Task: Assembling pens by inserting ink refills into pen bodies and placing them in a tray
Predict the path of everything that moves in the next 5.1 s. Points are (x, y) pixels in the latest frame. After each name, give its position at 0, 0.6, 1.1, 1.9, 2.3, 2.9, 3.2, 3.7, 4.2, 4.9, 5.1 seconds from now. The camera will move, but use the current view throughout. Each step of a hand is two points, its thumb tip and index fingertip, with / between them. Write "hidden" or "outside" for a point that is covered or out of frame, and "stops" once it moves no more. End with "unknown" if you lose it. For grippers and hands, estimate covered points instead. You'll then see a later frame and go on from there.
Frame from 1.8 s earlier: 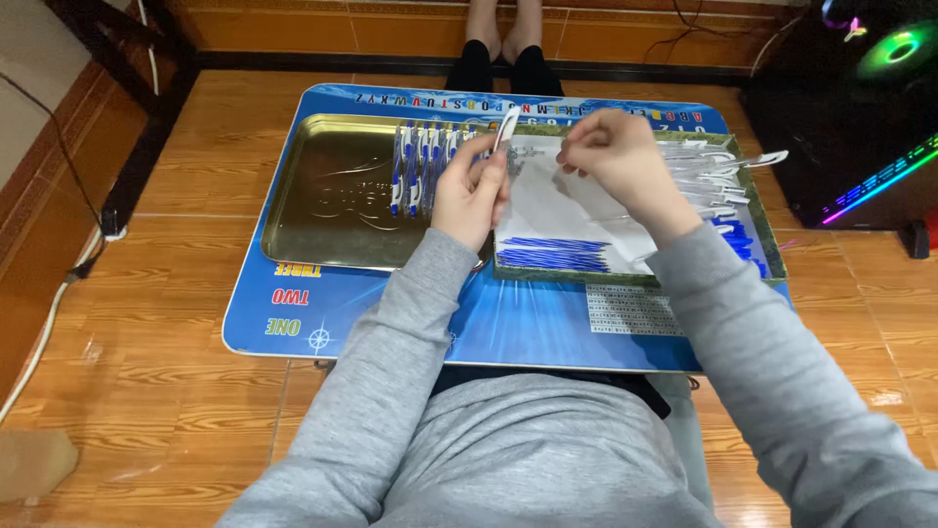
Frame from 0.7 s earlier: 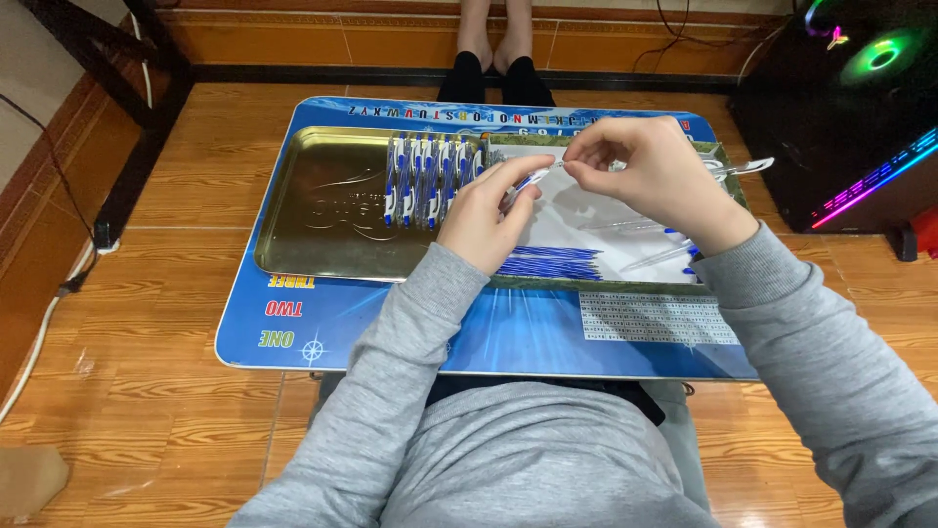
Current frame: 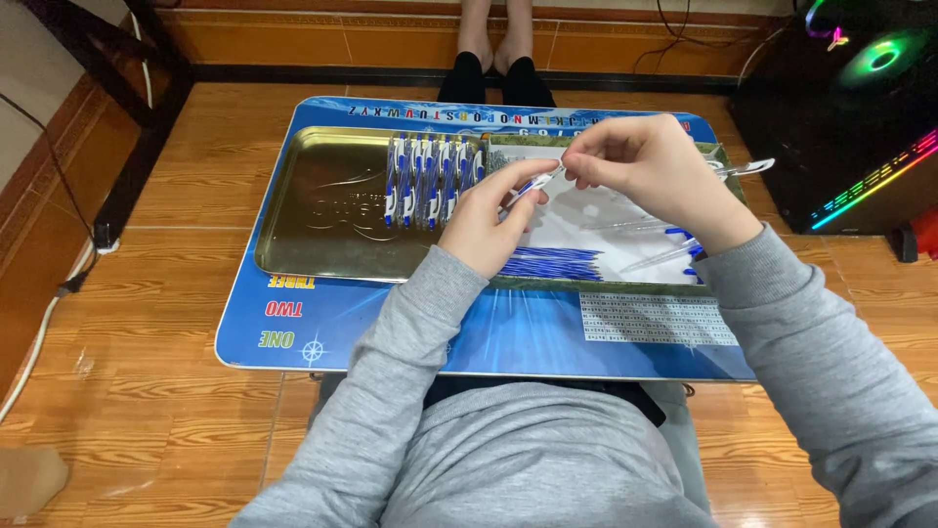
clear pen barrel with white clip: (519, 192) (520, 202) (477, 180) (491, 206) (492, 202) (501, 207) (484, 196) (485, 198) (485, 198) (529, 224) (523, 219)
blue ink refill: hidden hidden (550, 263) (597, 172) (602, 164) (563, 182) hidden hidden hidden hidden hidden
blue pen grip tip: hidden hidden hidden hidden hidden hidden hidden hidden (701, 261) (600, 178) (591, 179)
left hand: (534, 191)/(558, 161) (540, 201)/(551, 172) (500, 174)/(502, 152) (529, 198)/(530, 199) (530, 197)/(532, 193) (535, 199)/(542, 186) (519, 187)/(518, 174) (522, 189)/(521, 176) (520, 191)/(521, 177) (570, 218)/(571, 205) (560, 210)/(563, 197)
right hand: (572, 167)/(563, 159) (561, 179)/(556, 172) (559, 268)/(561, 266) (620, 161)/(616, 167) (623, 152)/(614, 162) (600, 166)/(569, 163) (692, 256)/(691, 245) (703, 263)/(704, 253) (718, 270)/(716, 267) (610, 179)/(619, 153) (598, 185)/(614, 162)

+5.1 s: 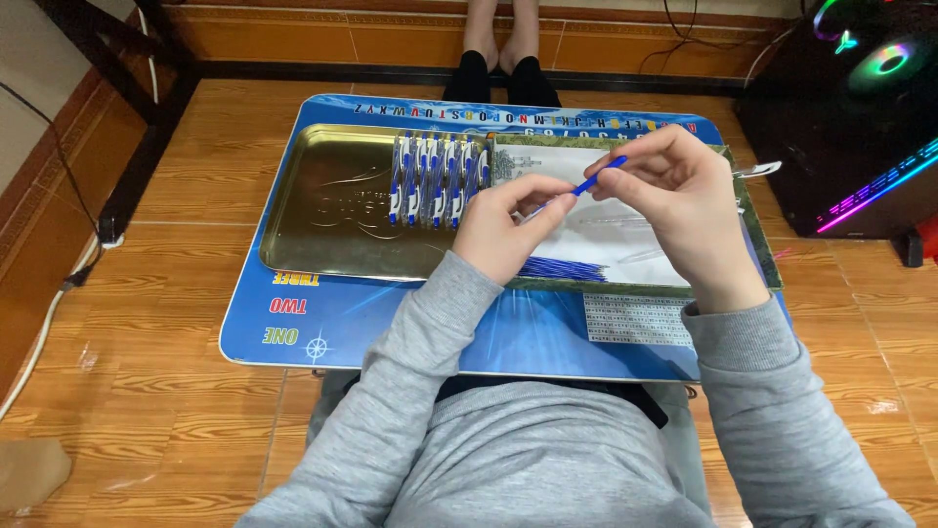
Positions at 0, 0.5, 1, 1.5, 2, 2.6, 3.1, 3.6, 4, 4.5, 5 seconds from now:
clear pen barrel with white clip: (531, 216) (529, 205) (528, 199) (375, 150) (395, 170) (394, 174) stops
clear pen barrel with white clip: hidden hidden hidden hidden hidden hidden (664, 197) (540, 105) (468, 110) (439, 89) (396, 89)
left hand: (568, 208)/(571, 194) (569, 195)/(567, 181) (547, 205)/(557, 174) (382, 162)/(377, 145) (388, 152)/(394, 161) (447, 147)/(448, 159) (539, 175)/(541, 171) (531, 153)/(538, 136) (467, 143)/(457, 130) (448, 120)/(440, 106) (398, 85)/(395, 80)
right hand: (606, 182)/(623, 160) (590, 171)/(614, 156) (629, 167)/(589, 171) (618, 190)/(594, 181) (609, 200)/(592, 190) (659, 220)/(660, 198) (661, 210)/(666, 201) (567, 146)/(563, 112) (549, 198)/(546, 191) (535, 191)/(527, 181) (529, 187)/(538, 186)

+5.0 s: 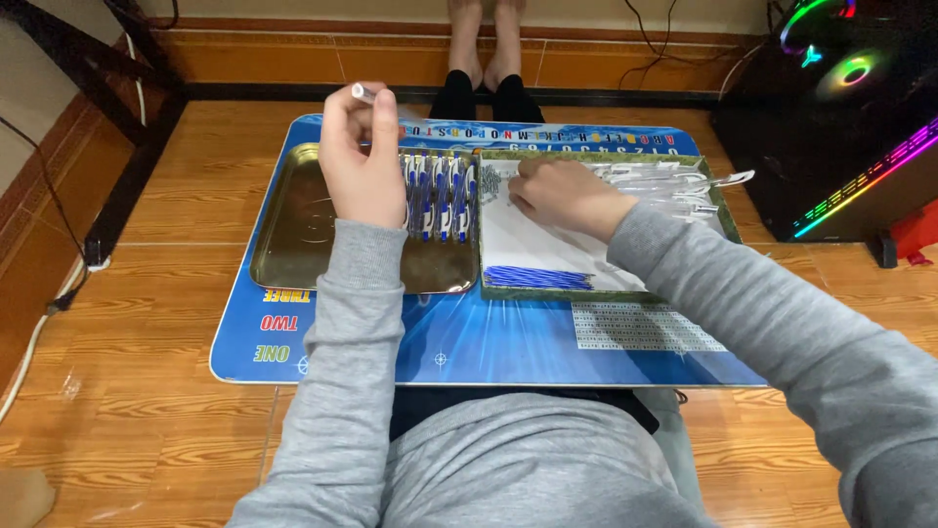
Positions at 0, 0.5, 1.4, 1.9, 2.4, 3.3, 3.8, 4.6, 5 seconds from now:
clear pen barrel with white clip: (384, 103) (478, 180) (470, 204) (470, 203) (472, 204) (466, 181) (478, 203) (483, 191) (486, 185)
blue ink refill: hidden hidden hidden hidden hidden (541, 268) (563, 193) (586, 148) (513, 169)
left hand: (387, 99)/(383, 94) (504, 180)/(512, 156) (527, 199)/(525, 191) (523, 198)/(520, 190) (525, 199)/(522, 189) (509, 172)/(516, 155) (514, 204)/(522, 194) (519, 181)/(525, 171) (521, 175)/(521, 162)
right hand: (517, 196)/(526, 194) (528, 203)/(544, 192) (545, 197)/(554, 188) (547, 191)/(555, 185) (542, 194)/(548, 183) (542, 275)/(548, 273) (579, 196)/(567, 196) (596, 140)/(576, 148) (590, 217)/(594, 189)

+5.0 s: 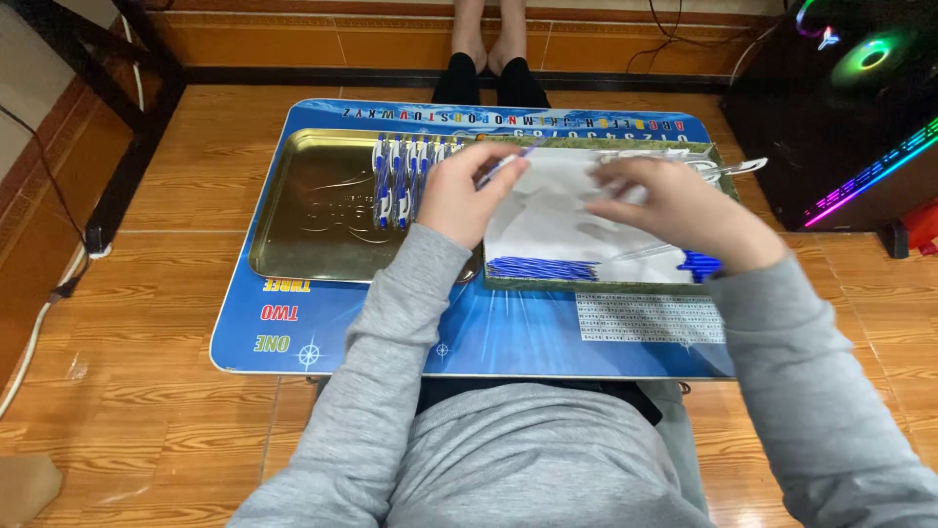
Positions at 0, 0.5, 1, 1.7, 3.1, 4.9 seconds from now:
clear pen barrel with white clip: (484, 177) (485, 178) (486, 178) (501, 187) (470, 153) (363, 184)
blue pen grip tip: hidden hidden (700, 253) (603, 164) (502, 136) hidden
left hand: (519, 167)/(520, 153) (518, 170)/(520, 156) (519, 171)/(521, 154) (545, 180)/(547, 168) (497, 154)/(500, 148) (458, 155)/(462, 146)
right hand: (591, 209)/(595, 180) (690, 256)/(686, 239) (708, 268)/(704, 255) (609, 157)/(616, 127) (588, 192)/(586, 145) (736, 11)/(729, 13)

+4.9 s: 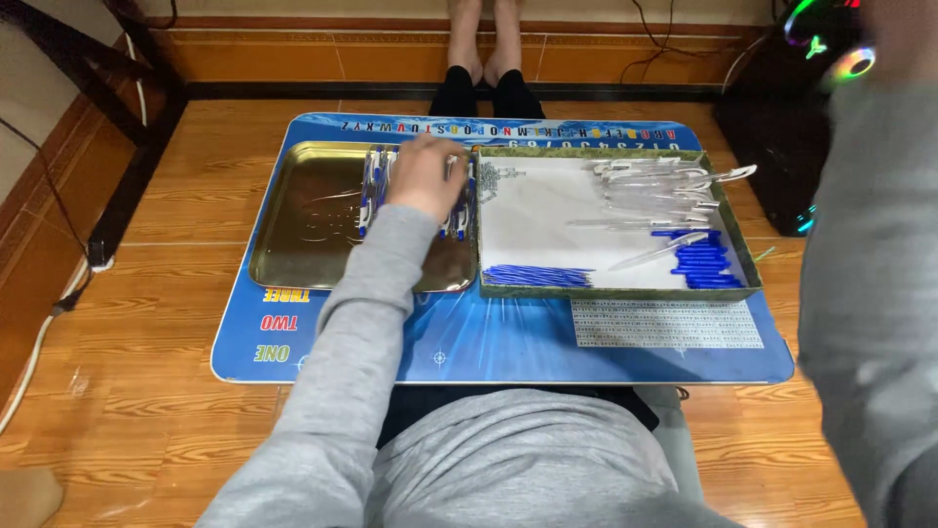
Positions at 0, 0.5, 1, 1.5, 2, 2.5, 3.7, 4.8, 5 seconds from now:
clear pen barrel with white clip: hidden hidden hidden (629, 218) (612, 186) (544, 120) (481, 183) (480, 168) (470, 170)
left hand: (454, 164)/(458, 155) (464, 163)/(474, 164) (473, 166)/(479, 167) (488, 171)/(493, 170) (518, 172)/(522, 163) (506, 165)/(506, 144) (505, 183)/(510, 159) (509, 159)/(521, 149) (502, 155)/(511, 146)

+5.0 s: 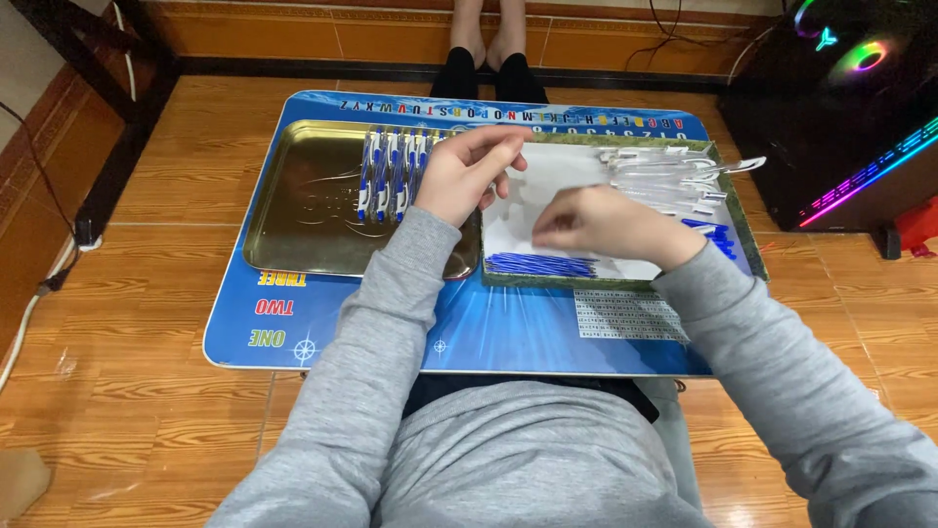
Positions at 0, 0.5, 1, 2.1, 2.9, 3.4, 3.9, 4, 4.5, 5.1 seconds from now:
clear pen barrel with white clip: (481, 155) (486, 158) (498, 177) (508, 178) (498, 170) (508, 166) (531, 184) stops
blue ink refill: hidden (542, 262) (576, 191) (611, 125) (542, 148) hidden hidden hidden hidden hidden
blue pen grip tip: hidden hidden hidden hidden hidden (686, 263) (639, 193) (628, 166) (603, 159) (596, 159)
left hand: (515, 141)/(523, 131) (518, 147)/(526, 139) (524, 177)/(530, 170) (542, 171)/(547, 163) (539, 161)/(540, 154) (543, 165)/(546, 158) (564, 181)/(568, 175) (572, 182)/(576, 175) (576, 178)/(583, 166) (576, 178)/(582, 168)
right hand: (543, 236)/(539, 227) (551, 269)/(555, 265) (590, 195)/(577, 187) (605, 142)/(601, 131) (625, 236)/(634, 219) (689, 270)/(687, 267) (640, 184)/(637, 151) (638, 153)/(645, 133) (629, 138)/(645, 124) (605, 157)/(606, 141)

